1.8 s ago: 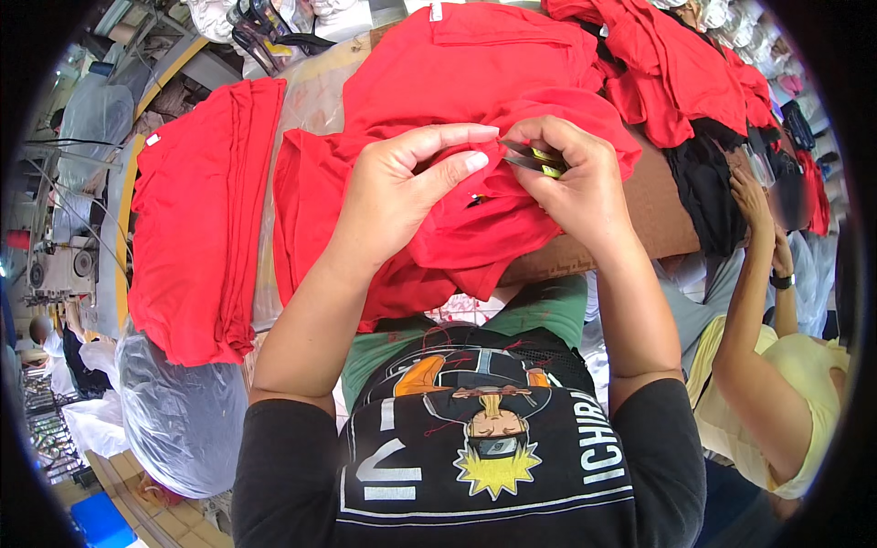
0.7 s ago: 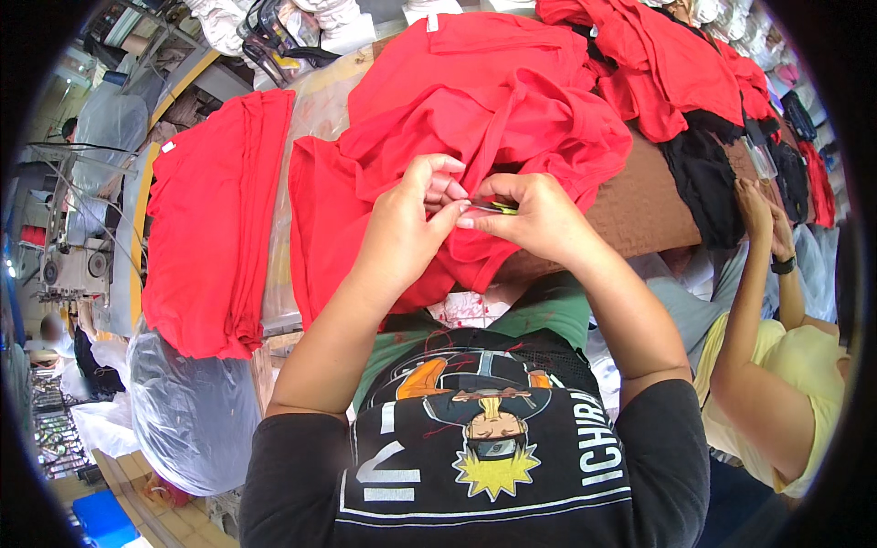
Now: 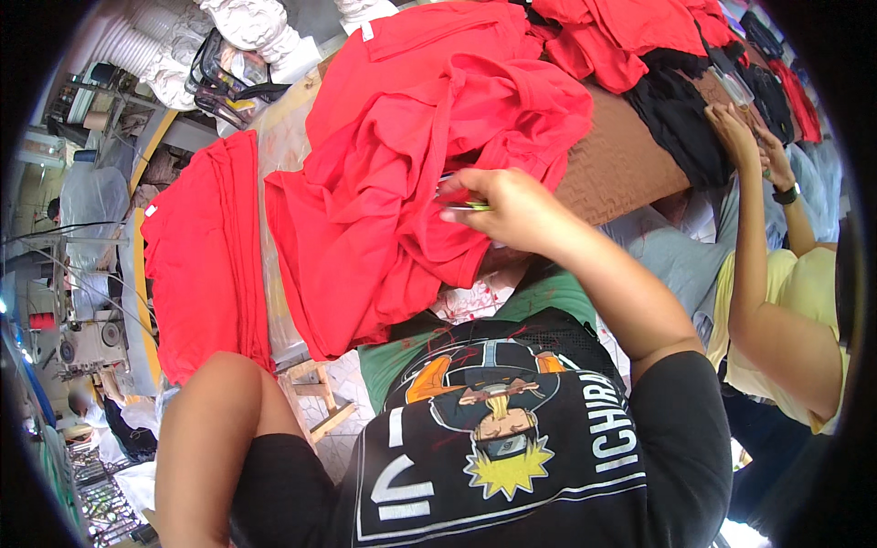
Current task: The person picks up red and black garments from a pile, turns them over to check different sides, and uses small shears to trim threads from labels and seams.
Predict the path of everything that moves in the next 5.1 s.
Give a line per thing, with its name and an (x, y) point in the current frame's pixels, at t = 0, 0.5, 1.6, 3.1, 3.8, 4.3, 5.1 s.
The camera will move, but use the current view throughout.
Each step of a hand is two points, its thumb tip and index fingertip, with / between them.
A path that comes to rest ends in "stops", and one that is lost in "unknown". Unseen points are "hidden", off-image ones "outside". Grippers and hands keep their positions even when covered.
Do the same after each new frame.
yellow-handled thread snips: (469, 205) (664, 237) (657, 212) (642, 131) hidden hidden (621, 128)
red T-shirt: (418, 192) (418, 192) (418, 192) (418, 192) (388, 107) (403, 175) (394, 185)
left hand: outside (416, 220)/(397, 199) (568, 283)/(573, 261) (513, 303)/(516, 293) outside (297, 219)/(283, 187) (240, 227)/(250, 209)
right hand: (447, 220)/(454, 197) (652, 259)/(636, 233) (637, 227)/(629, 198) (625, 137)/(629, 122) (537, 29)/(544, 20) (577, 104)/(581, 78) (541, 165)/(538, 130)

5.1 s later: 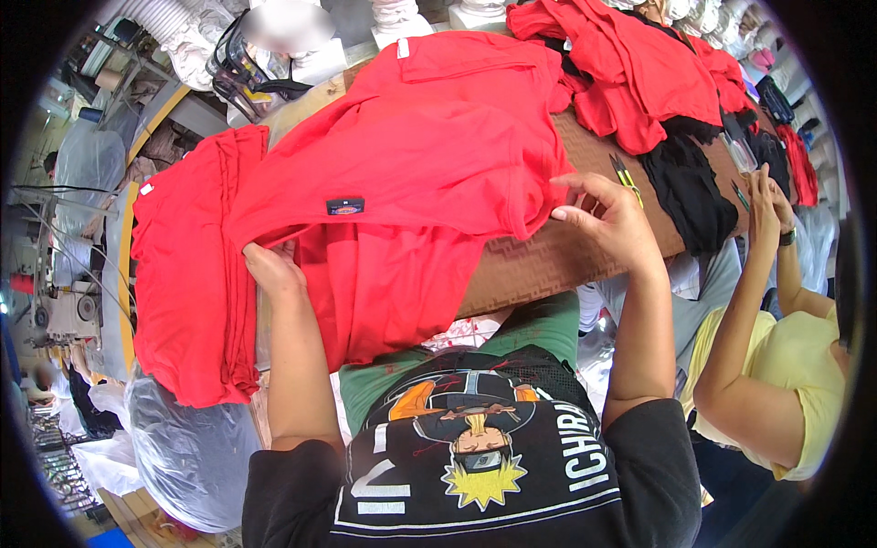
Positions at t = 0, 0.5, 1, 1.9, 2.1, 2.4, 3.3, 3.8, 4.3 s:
red T-shirt: (404, 212) (345, 114) (373, 107) (279, 163) (231, 192) (125, 238) (196, 258) stops
red T-shirt: (459, 62) (459, 62) (459, 62) (459, 62) (459, 62) (459, 62) (459, 62) (448, 131) (352, 118)

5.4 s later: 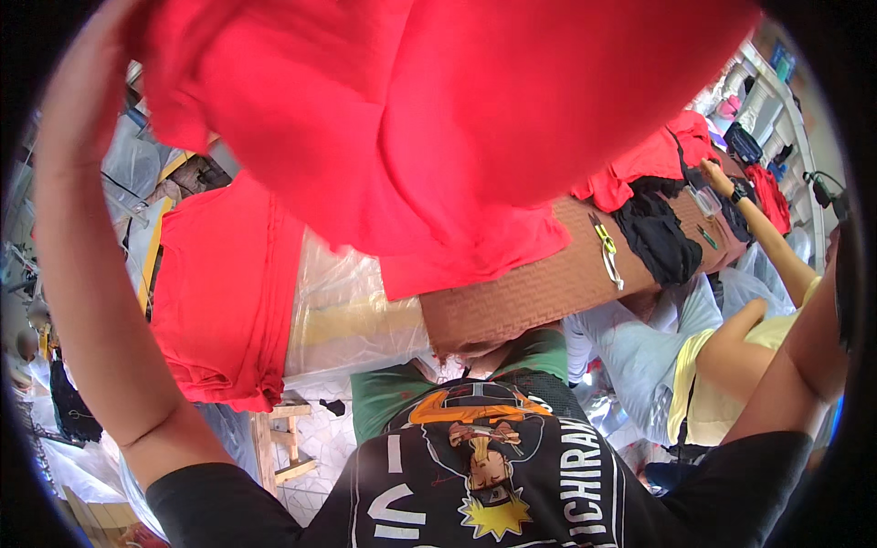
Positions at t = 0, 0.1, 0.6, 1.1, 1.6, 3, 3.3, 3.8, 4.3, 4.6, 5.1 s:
yellow-handled thread snips: (603, 236) (603, 236) (603, 236) (604, 230) (611, 226) (517, 288) (518, 289) (499, 284) (502, 285) (496, 289) (514, 270)
red T-shirt: (432, 110) (452, 112) (457, 46) (469, 236) (481, 234) (445, 250) stops
left hand: outside outside (198, 74)/(206, 45) (493, 311)/(495, 291) (501, 284)/(500, 278) (472, 294)/(467, 286) (423, 284)/(424, 290) (474, 300)/(470, 284) (467, 285)/(462, 281) (466, 282)/(462, 280) (449, 298)/(457, 298)
right hand: (666, 122)/(647, 100) (666, 116)/(650, 97) (678, 42)/(644, 25) (598, 236)/(606, 224) (618, 228)/(617, 218) (512, 293)/(508, 288) (510, 294)/(507, 287) (492, 289)/(488, 277) (493, 290)/(489, 283) (491, 295)/(487, 285) (507, 284)/(509, 268)

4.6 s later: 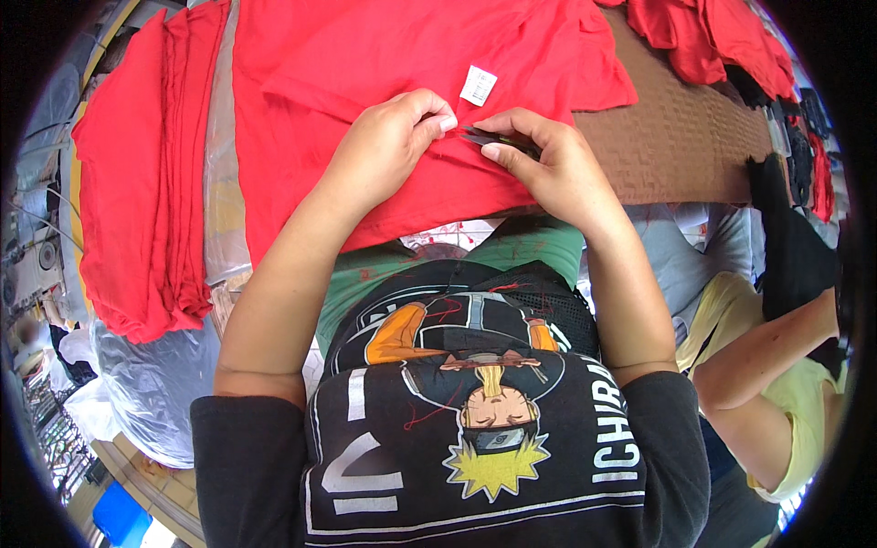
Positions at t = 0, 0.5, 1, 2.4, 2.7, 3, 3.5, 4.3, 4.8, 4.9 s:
yellow-handled thread snips: (499, 140) (535, 117) (542, 159) (544, 155) (527, 123) (484, 134) (497, 107) (495, 106) (510, 109) (532, 108)
red T-shirt: (404, 75) (409, 78) (412, 96) (411, 90) (407, 65) (405, 72) (403, 33) stops
left hand: (447, 123)/(441, 117) (387, 193)/(409, 185) (431, 289)/(443, 271) (416, 213)/(396, 216) (448, 133)/(448, 108) (427, 119)/(425, 110) (452, 139)/(543, 284) unknown
right hand: (488, 149)/(482, 130) (520, 140)/(527, 111) (529, 165)/(529, 145) (531, 168)/(534, 154) (514, 137)/(521, 110) (469, 145)/(471, 122) (488, 121)/(496, 100) (493, 116)/(500, 94) (498, 126)/(514, 96) (496, 158)/(512, 122)

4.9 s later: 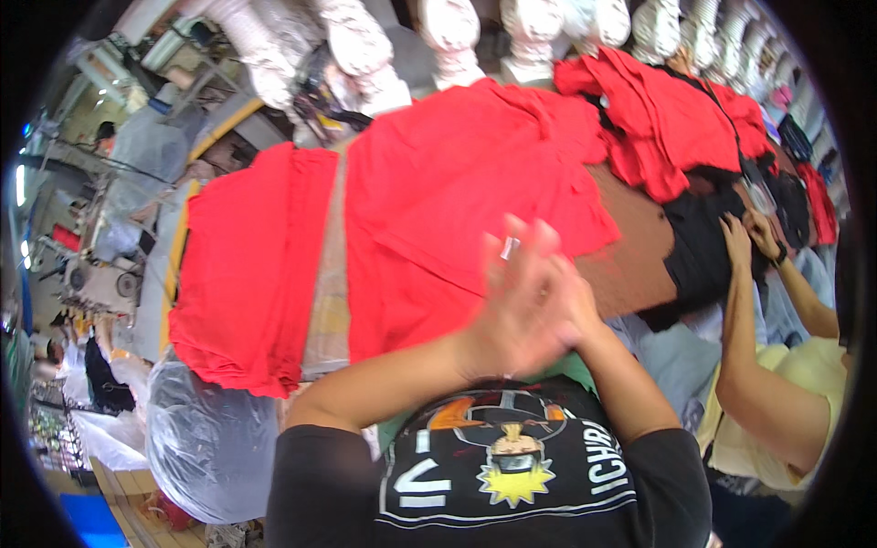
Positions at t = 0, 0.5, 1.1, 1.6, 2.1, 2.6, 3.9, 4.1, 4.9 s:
yellow-handled thread snips: (547, 257) (628, 239) (594, 273) (584, 280) (561, 271) (552, 277) (583, 263) (567, 276) (663, 183)
red T-shirt: (459, 205) (491, 235) (496, 250) (483, 241) (484, 237) (482, 233) (481, 242) (477, 238) (520, 234)
left hand: (562, 326)/(563, 265) (468, 210)/(472, 208) (502, 235)/(498, 216) (536, 272)/(535, 257) (525, 258)/(526, 256) (526, 255)/(527, 256) (493, 315)/(499, 307) (477, 286)/(482, 265) (426, 227)/(436, 203)
right hand: (526, 296)/(535, 269) (604, 235)/(597, 240) (571, 275)/(577, 276) (565, 286)/(573, 283) (551, 275)/(555, 262) (544, 282)/(548, 272) (564, 268)/(571, 254) (538, 286)/(552, 267) (632, 177)/(636, 176)

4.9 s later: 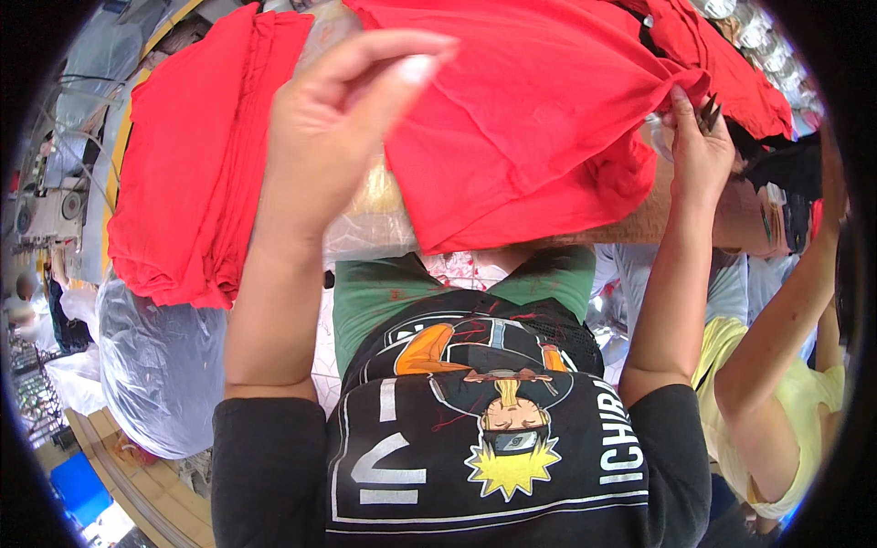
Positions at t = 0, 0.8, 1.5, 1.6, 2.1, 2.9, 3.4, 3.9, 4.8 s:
yellow-handled thread snips: (708, 118) (581, 164) (537, 157) (531, 167) (501, 204) (524, 178) (525, 168) (496, 190) (593, 325)
red T-shirt: (528, 123) (513, 119) (489, 128) (490, 129) (491, 125) (485, 130) (482, 129) (485, 131) (472, 132)
left hand: (425, 73)/(444, 44) (447, 193)/(464, 178) (452, 161)/(456, 150) (454, 172)/(454, 162) (464, 194)/(456, 184) (444, 220)/(436, 211) (464, 204)/(451, 190) (455, 205)/(457, 200) (370, 231)/(365, 221)
right hand: (675, 98)/(678, 98) (578, 175)/(571, 151) (512, 158)/(509, 150) (503, 170)/(504, 162) (482, 214)/(490, 208) (508, 181)/(508, 173) (509, 173)/(513, 153) (492, 202)/(491, 181) (671, 395)/(630, 383)

